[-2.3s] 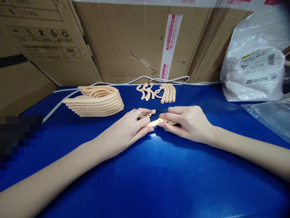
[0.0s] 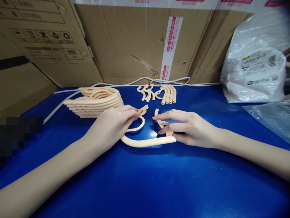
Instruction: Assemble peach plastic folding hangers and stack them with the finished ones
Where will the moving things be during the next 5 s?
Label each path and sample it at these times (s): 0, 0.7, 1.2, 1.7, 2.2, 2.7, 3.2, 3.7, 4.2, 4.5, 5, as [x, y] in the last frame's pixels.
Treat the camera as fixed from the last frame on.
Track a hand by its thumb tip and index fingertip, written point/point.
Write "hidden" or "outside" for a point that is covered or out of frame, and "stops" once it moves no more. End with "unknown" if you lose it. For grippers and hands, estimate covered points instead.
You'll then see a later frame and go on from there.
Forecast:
peach folding hanger: [144, 136] [144, 134] [143, 131] [143, 134] [144, 136] [144, 132] [148, 134] [148, 134] [153, 132] [154, 132] [152, 122]
left hand: [138, 116]/[142, 117] [136, 115]/[141, 117] [136, 115]/[139, 115] [134, 116]/[137, 115] [135, 116]/[138, 115] [138, 119]/[143, 117] [143, 124]/[148, 122] [138, 120]/[147, 122] [140, 129]/[153, 118] [149, 139]/[153, 118] [147, 132]/[150, 109]
right hand: [168, 133]/[160, 135] [167, 145]/[157, 134] [161, 137]/[160, 123] [163, 150]/[156, 134] [167, 147]/[156, 143] [167, 131]/[156, 134] [166, 129]/[156, 130] [165, 125]/[158, 123] [159, 145]/[153, 118] [160, 150]/[149, 120] [164, 115]/[163, 111]

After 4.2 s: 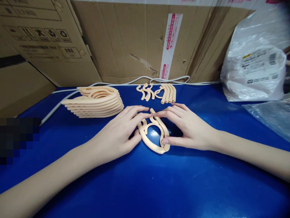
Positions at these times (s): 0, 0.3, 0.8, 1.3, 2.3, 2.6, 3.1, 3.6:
peach folding hanger: [153, 132] [154, 132] [152, 122] [154, 120] [93, 87] [93, 90] stops
left hand: [140, 129]/[153, 117] [149, 140]/[153, 117] [147, 132]/[149, 109] [147, 133]/[149, 107] [78, 94]/[89, 75] [78, 97]/[89, 80] [81, 98]/[91, 82] [82, 98]/[93, 81]
right hand: [159, 145]/[153, 118] [160, 151]/[149, 120] [164, 115]/[163, 110] [166, 111]/[175, 123] [162, 135]/[155, 122] unknown

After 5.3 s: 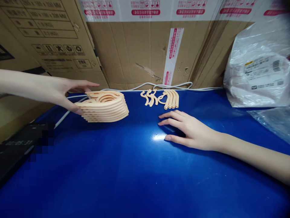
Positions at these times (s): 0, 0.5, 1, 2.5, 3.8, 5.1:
peach hanger arm: hidden hidden hidden [178, 99] [183, 99] [163, 137]
peach hanger arm: hidden hidden hidden [175, 99] [181, 100] [163, 132]
right hand: [165, 139]/[159, 127] [165, 139]/[159, 127] [165, 139]/[159, 127] [169, 126]/[163, 119] [185, 106]/[190, 106] [178, 142]/[170, 136]

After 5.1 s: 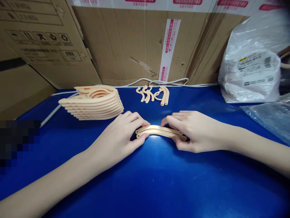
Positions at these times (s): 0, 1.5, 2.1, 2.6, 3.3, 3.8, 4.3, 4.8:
peach hanger arm: [159, 133] [159, 135] [157, 136] [157, 137] [159, 138] [159, 140] stops
peach hanger arm: [159, 128] [158, 130] [156, 131] [156, 131] [158, 133] [158, 135] stops
peach hanger hook: [158, 95] [158, 95] [154, 95] [156, 97] [165, 119] [164, 120] stops
left hand: [148, 133]/[150, 129] [147, 134]/[147, 131] [145, 135]/[144, 133] [145, 136]/[143, 134] [146, 139]/[144, 135] [146, 142]/[145, 137] stops
right hand: [175, 138]/[167, 133] [164, 111]/[167, 111] [154, 95]/[156, 98] [160, 102]/[161, 105] [169, 125]/[171, 127] [169, 129]/[170, 130] stops

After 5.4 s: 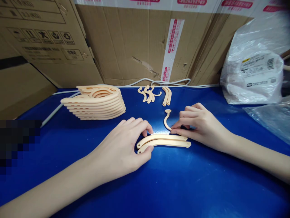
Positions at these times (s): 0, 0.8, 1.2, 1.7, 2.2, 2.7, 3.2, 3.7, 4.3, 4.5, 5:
small peach hanger clips: [151, 96] [151, 96] [150, 96] [149, 97] [149, 107] [148, 112] [150, 113] [148, 114] [151, 121] [150, 120] [150, 118]
left hand: [149, 145]/[150, 139] [151, 124]/[149, 132] [148, 122]/[147, 129] [148, 123]/[147, 130] [145, 124]/[148, 120] [145, 128]/[149, 122] [151, 128]/[152, 120] [147, 130]/[146, 131] [141, 130]/[141, 132] [139, 127]/[138, 130] [140, 125]/[138, 127]
right hand: [172, 131]/[173, 131] [168, 110]/[166, 109] [153, 101]/[149, 100] [151, 105]/[152, 104] [150, 116]/[152, 117] [152, 121]/[145, 118] [151, 94]/[147, 94] [148, 92]/[143, 91] [158, 116]/[153, 114] [159, 118]/[154, 115] [165, 123]/[157, 120]

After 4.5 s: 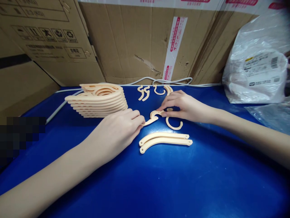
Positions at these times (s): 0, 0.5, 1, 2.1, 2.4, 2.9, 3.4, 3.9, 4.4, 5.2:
peach hanger arm: [166, 141] [166, 141] [166, 141] [166, 141] [166, 141] [166, 141] [165, 141] [170, 147] [171, 140] [140, 135]
peach hanger hook: [172, 122] [172, 122] [172, 122] [172, 122] [172, 122] [172, 122] [173, 119] [176, 120] [163, 113] [167, 108]
left hand: [142, 125]/[141, 127] [143, 123]/[141, 125] [157, 130]/[146, 124] [154, 128]/[145, 120] [154, 128]/[145, 119] [157, 132]/[152, 124] [154, 142]/[151, 143] [155, 142]/[153, 145] [158, 134]/[154, 135] [151, 111]/[156, 119]
right hand: [161, 116]/[156, 113] [167, 121]/[159, 117] [169, 119]/[160, 116] [170, 120]/[163, 117] [171, 119]/[163, 116] [174, 112]/[165, 110] [176, 113]/[170, 114] [176, 114]/[173, 116] [168, 117]/[169, 118] [169, 121]/[171, 116]

